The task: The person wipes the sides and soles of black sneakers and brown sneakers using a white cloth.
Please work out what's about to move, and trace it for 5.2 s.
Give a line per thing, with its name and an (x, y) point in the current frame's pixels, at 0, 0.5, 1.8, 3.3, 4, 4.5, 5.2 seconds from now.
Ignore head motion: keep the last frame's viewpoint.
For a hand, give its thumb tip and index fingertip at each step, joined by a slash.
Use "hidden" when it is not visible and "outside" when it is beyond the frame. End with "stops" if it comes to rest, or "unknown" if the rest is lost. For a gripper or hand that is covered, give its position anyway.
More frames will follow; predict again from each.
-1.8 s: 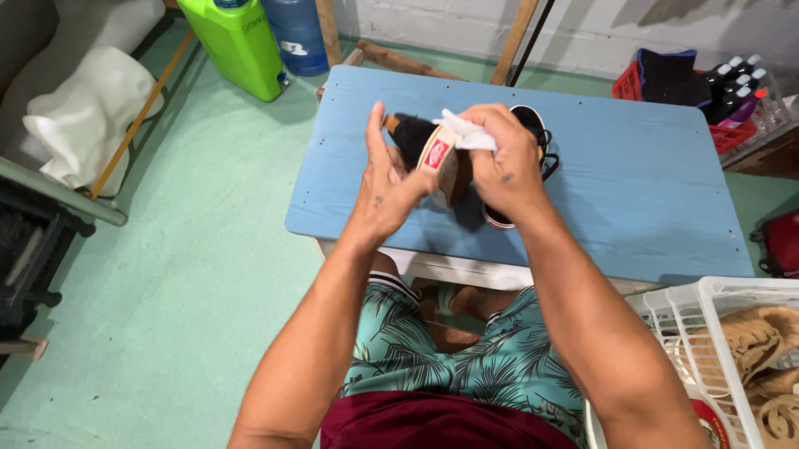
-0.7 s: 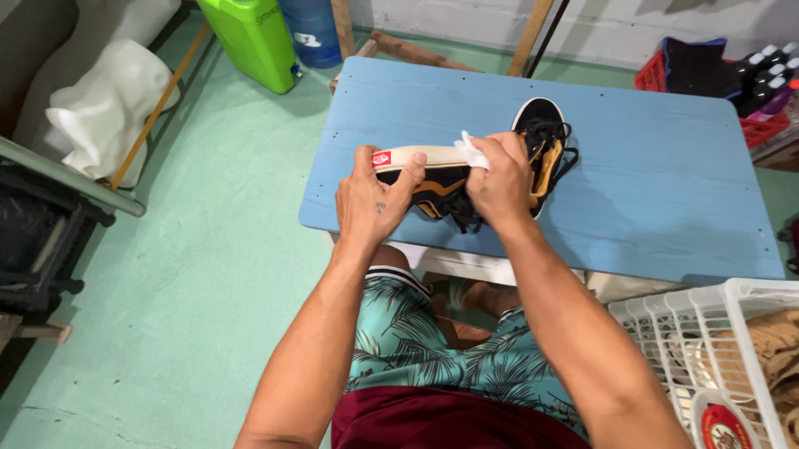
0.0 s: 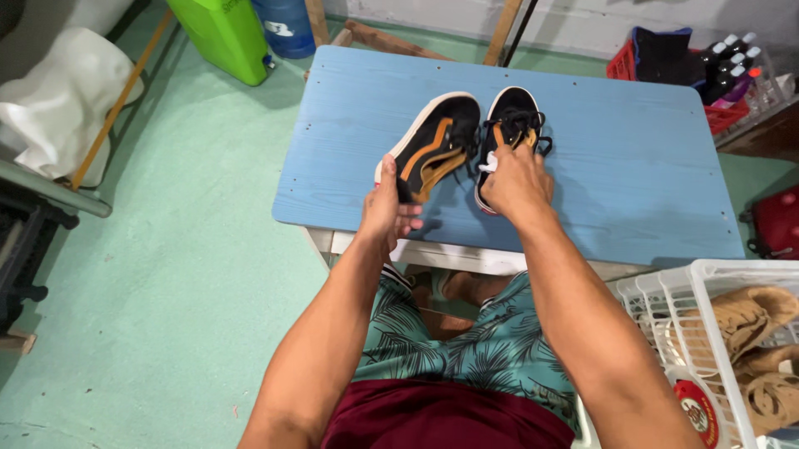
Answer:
black sneaker with orange stripe: (434, 146) (452, 147) (316, 76) (406, 113) stops
black sneaker with orange stripe: (511, 137) (512, 139) (367, 73) (457, 122) stops
white cloth: (489, 163) (481, 174) (340, 121) (621, 223) outside (797, 323) outside
brown sneaker with white sole: (743, 322) (743, 322) (743, 322) (743, 322) outside (785, 300) outside
brown sneaker with white sole: (769, 389) (769, 389) (769, 389) (769, 389) outside outside outside
left hand: (387, 159)/(414, 191) (447, 213)/(431, 152) (332, 139)/(323, 123) (602, 244)/(625, 194) (795, 324)/outside (777, 318)/outside outside
right hand: (494, 181)/(497, 155) (486, 198)/(489, 168) (357, 135)/(344, 117) (622, 236)/(623, 212) outside (790, 337)/outside outside

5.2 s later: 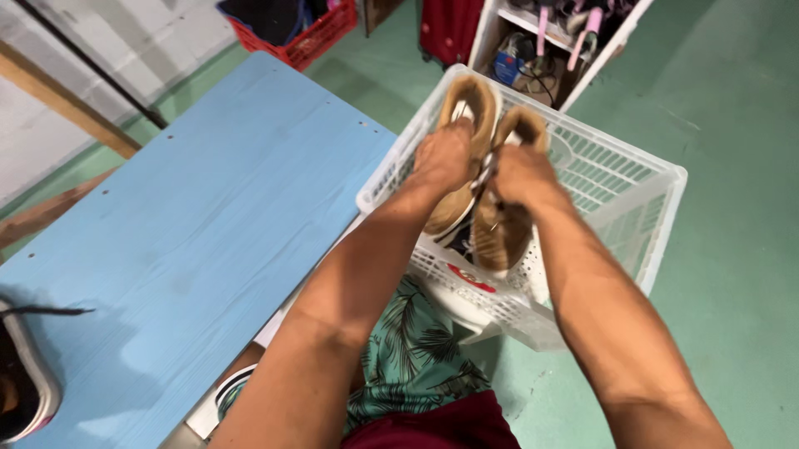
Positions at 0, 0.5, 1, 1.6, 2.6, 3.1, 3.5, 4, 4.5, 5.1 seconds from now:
white cloth: (484, 172) (413, 91) (264, 189) (192, 209) (130, 358) (160, 304) (161, 285) (144, 304) (128, 280) (135, 298)
brown sneaker with white sole: (459, 152) (332, 133) (158, 247) (90, 296) (38, 387) (27, 425) outside (2, 414) outside outside
brown sneaker with white sole: (508, 193) (446, 126) (270, 223) (246, 213) (194, 255) stops
left hand: (470, 165)/(462, 140) (361, 113)/(329, 89) (210, 233)/(203, 223) (241, 295)/(202, 272) (88, 363)/(88, 354) (80, 364)/(78, 359) (96, 360)/(79, 356) (89, 356)/(77, 360) (85, 356)/(73, 356) (81, 346)/(79, 353)
right hand: (494, 180)/(499, 173) (428, 108)/(428, 75) (271, 189)/(269, 177) (215, 217)/(197, 199) (152, 351)/(113, 352) (158, 305)/(135, 291) (177, 278)/(142, 273) (174, 304)/(142, 298) (157, 282)/(115, 273) (151, 296)/(121, 296)

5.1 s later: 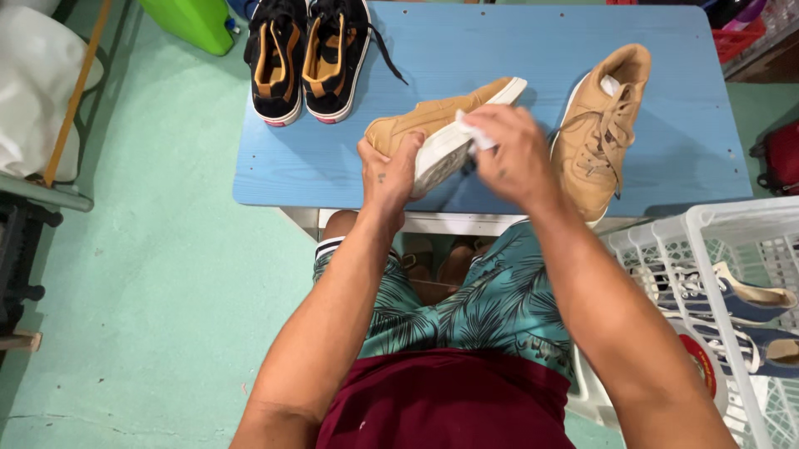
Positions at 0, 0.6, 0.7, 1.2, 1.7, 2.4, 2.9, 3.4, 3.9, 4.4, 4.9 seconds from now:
white cloth: (472, 130) (511, 134) (503, 126) (480, 123) (450, 130) (481, 104) (471, 117) (450, 120) (443, 140) (439, 147) (427, 152)
brown sneaker with white sole: (437, 132) (443, 137) (440, 139) (432, 144) (438, 162) (438, 162) (438, 162) (438, 162) (458, 116) (455, 122) (445, 130)
left hand: (420, 132)/(386, 134) (415, 145)/(385, 136) (414, 146)/(386, 135) (405, 152)/(367, 130) (461, 147)/(437, 101) (464, 137)/(458, 125) (438, 119)/(445, 114) (450, 129)/(451, 121) (446, 164)/(438, 121) (439, 187)/(424, 140) (391, 224)/(411, 148)
right hand: (483, 138)/(466, 120) (532, 127)/(504, 114) (523, 131)/(500, 105) (487, 128)/(487, 108) (453, 144)/(456, 128) (468, 126)/(467, 97) (470, 123)/(473, 94) (460, 130)/(451, 110) (473, 142)/(460, 126) (468, 164)/(450, 142) (445, 168)/(431, 150)

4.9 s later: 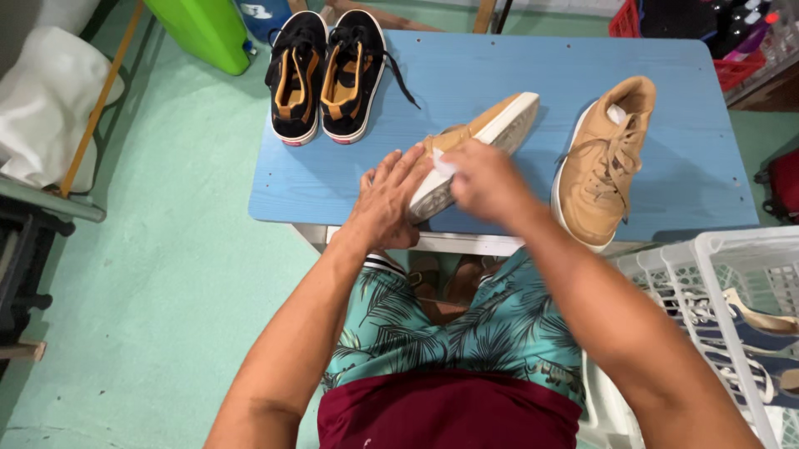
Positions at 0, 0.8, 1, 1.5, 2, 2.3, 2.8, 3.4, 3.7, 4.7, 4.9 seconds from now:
white cloth: (443, 162) (459, 163) (531, 91) (510, 105) (493, 115) (478, 118) (514, 107) (487, 137) (495, 135) (540, 101) (534, 107)
brown sneaker with white sole: (472, 140) (479, 136) (481, 140) (473, 128) (467, 121) (460, 115) (462, 109) (504, 105) (518, 105) (483, 124) (478, 120)
left hand: (404, 231)/(428, 157) (422, 236)/(445, 166) (442, 230)/(453, 164) (443, 214)/(451, 156) (441, 185)/(442, 128) (444, 186)/(439, 128) (451, 184)/(445, 125) (462, 183)/(462, 124) (465, 181)/(464, 122) (425, 194)/(425, 128) (471, 173)/(457, 104)
right hand: (460, 178)/(447, 160) (474, 172)/(463, 150) (530, 112)/(516, 95) (520, 122)/(516, 108) (502, 138)/(499, 113) (489, 133)/(484, 114) (512, 124)/(509, 103) (506, 153)/(497, 137) (507, 151)/(501, 133) (551, 124)/(545, 100) (544, 128)/(537, 104)

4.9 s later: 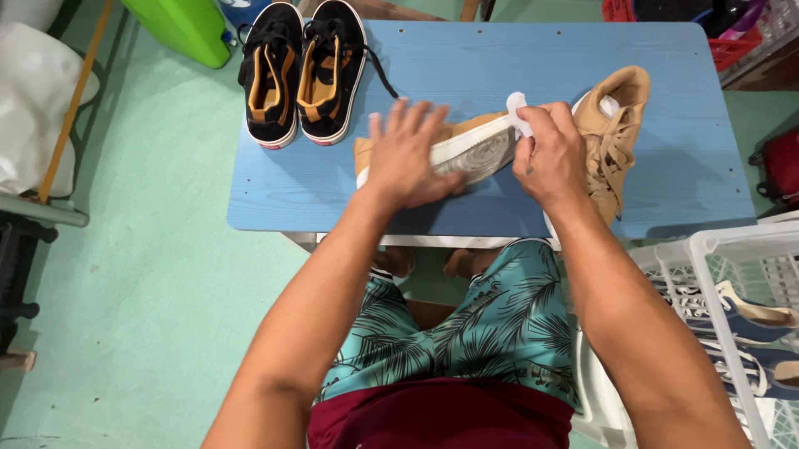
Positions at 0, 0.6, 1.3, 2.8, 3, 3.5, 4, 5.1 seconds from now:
white cloth: (517, 114) (520, 116) (518, 119) (560, 91) (510, 121) (497, 129) (543, 103) (517, 92)
brown sneaker with white sole: (452, 147) (453, 152) (452, 154) (454, 157) (450, 157) (454, 158) (467, 159) (477, 133)
left hand: (455, 184)/(437, 113) (478, 167)/(468, 124) (476, 169)/(466, 126) (476, 170)/(466, 128) (477, 171)/(467, 126) (476, 172)/(466, 128) (481, 173)/(469, 133) (502, 151)/(471, 112)
right hand: (529, 135)/(521, 110) (535, 133)/(522, 109) (536, 132)/(522, 113) (569, 106)/(568, 90) (514, 133)/(511, 117) (522, 145)/(502, 127) (562, 116)/(548, 97) (540, 107)/(513, 86)

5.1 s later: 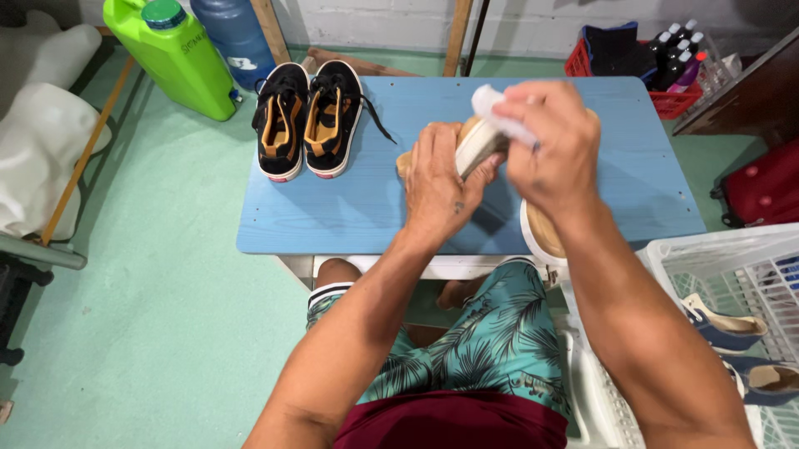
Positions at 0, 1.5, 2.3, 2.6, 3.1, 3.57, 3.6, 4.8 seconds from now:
white cloth: (498, 112) (457, 161) (470, 148) (456, 167) (486, 108) (475, 126) (468, 138) (499, 98)
brown sneaker with white sole: (467, 150) (471, 127) (466, 135) (472, 127) (465, 144) (464, 149) (464, 151) (469, 139)
right hand: (517, 125)/(495, 108) (479, 164)/(465, 153) (488, 153)/(476, 142) (470, 170)/(464, 160) (500, 124)/(483, 111) (491, 142)/(478, 123) (486, 150)/(474, 131) (517, 109)/(498, 97)

